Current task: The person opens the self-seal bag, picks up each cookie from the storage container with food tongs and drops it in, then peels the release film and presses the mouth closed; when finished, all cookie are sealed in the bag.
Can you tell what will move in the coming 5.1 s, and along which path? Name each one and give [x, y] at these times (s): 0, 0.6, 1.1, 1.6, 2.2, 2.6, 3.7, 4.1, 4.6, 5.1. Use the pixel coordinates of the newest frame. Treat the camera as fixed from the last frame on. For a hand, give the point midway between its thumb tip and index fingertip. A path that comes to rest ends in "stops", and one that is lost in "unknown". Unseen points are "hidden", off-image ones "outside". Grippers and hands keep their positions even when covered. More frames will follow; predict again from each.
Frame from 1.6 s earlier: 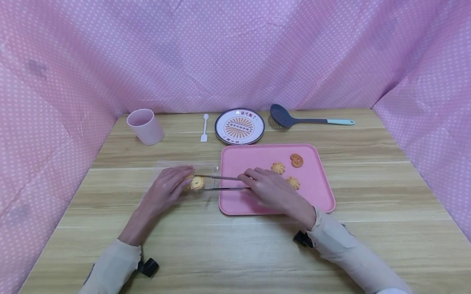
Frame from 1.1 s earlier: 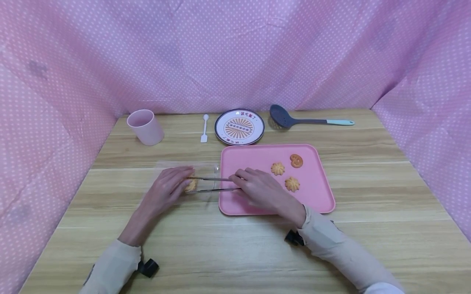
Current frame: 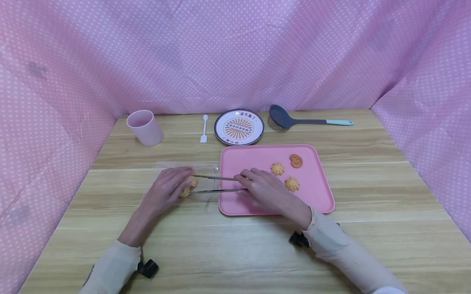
metal food tongs: [226, 185] [251, 179] [277, 173] [295, 174] [304, 177] [305, 179] [307, 179] [306, 179] [300, 177] [289, 176]
golden flower-shaped cookie: [277, 168] [277, 168] [277, 168] [277, 168] [277, 168] [277, 168] [278, 168] [276, 169] [270, 168] [260, 168]
right hand: [234, 187] [262, 184] [289, 179] [308, 181] [319, 186] [320, 187] [321, 187] [321, 186] [315, 185] [303, 183]

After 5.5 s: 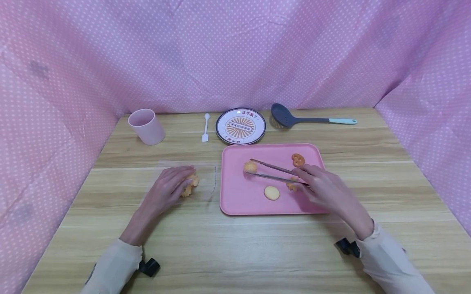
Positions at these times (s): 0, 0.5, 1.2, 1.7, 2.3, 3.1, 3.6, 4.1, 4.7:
metal food tongs: [282, 174] [267, 177] [247, 180] [238, 180] [229, 180] [221, 182] [227, 182] [240, 180] [259, 176]
golden flower-shaped cookie: [250, 167] [235, 171] [216, 177] [206, 178] [197, 179] [192, 180] stops
right hand: [294, 181] [278, 181] [259, 184] [247, 184] [235, 183] [226, 185] [234, 185] [249, 184] [270, 182]

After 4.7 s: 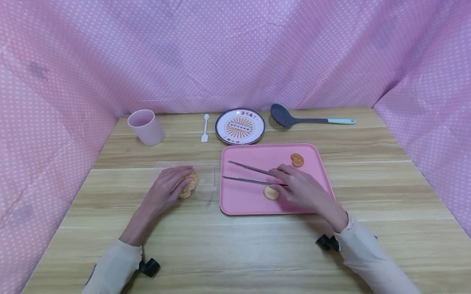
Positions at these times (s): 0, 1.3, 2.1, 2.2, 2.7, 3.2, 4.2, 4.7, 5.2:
metal food tongs: [259, 176] [310, 173] [324, 173] [324, 173] [325, 174] [324, 174] [306, 173] [293, 172] [279, 174]
orange-brown round cookie: [297, 159] [297, 159] [297, 159] [297, 159] [297, 160] [295, 161] [275, 161] [262, 161] [248, 167]
right hand: [270, 182] [324, 180] [338, 183] [339, 184] [340, 185] [338, 185] [321, 181] [307, 180] [292, 182]

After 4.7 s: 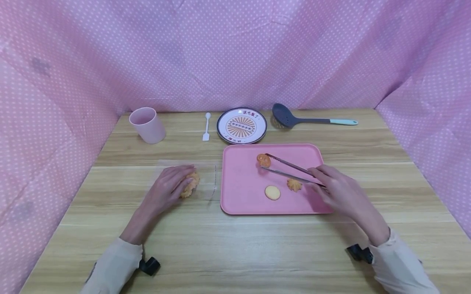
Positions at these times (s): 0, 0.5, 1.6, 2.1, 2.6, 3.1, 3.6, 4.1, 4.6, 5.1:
metal food tongs: [294, 172] [281, 175] [252, 179] [238, 181] [229, 179] [224, 179] [225, 178] [227, 177] [240, 179] [262, 179]
orange-brown round cookie: [263, 161] [249, 166] [219, 175] [206, 177] [196, 177] [192, 176] [192, 173] [199, 175] stops
right hand: [308, 181] [294, 182] [263, 185] [248, 184] [237, 183] [231, 182] [231, 182] [232, 182] [248, 185] [273, 186]

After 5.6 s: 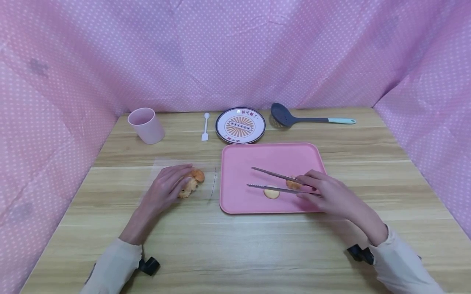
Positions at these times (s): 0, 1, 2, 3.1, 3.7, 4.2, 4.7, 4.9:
metal food tongs: [285, 184] [305, 197] [303, 194] [285, 183] [268, 179] [255, 180] [241, 180] [237, 180]
smooth pale round biscuit: [272, 192] [272, 192] [269, 187] [249, 177] [235, 175] [222, 177] [209, 178] [204, 178]
right hand: [297, 190] [322, 202] [317, 200] [297, 189] [280, 184] [266, 183] [252, 184] [248, 183]

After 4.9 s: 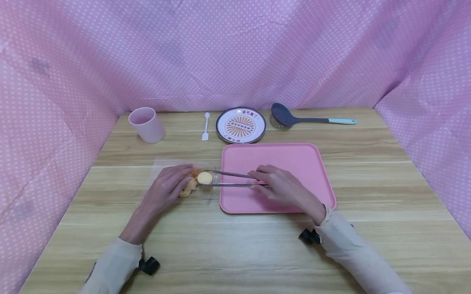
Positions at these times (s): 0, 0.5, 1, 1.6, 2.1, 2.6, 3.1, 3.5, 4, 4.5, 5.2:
metal food tongs: [237, 180] [230, 180] [224, 181] [222, 180] [234, 181] [252, 180] [277, 182] [296, 185] [313, 188] [324, 192] [327, 194]
smooth pale round biscuit: [205, 178] [197, 179] [191, 180] stops
right hand: [248, 183] [239, 183] [231, 183] [228, 184] [242, 185] [261, 186] [287, 188] [309, 191] [330, 197] [338, 202] [343, 203]

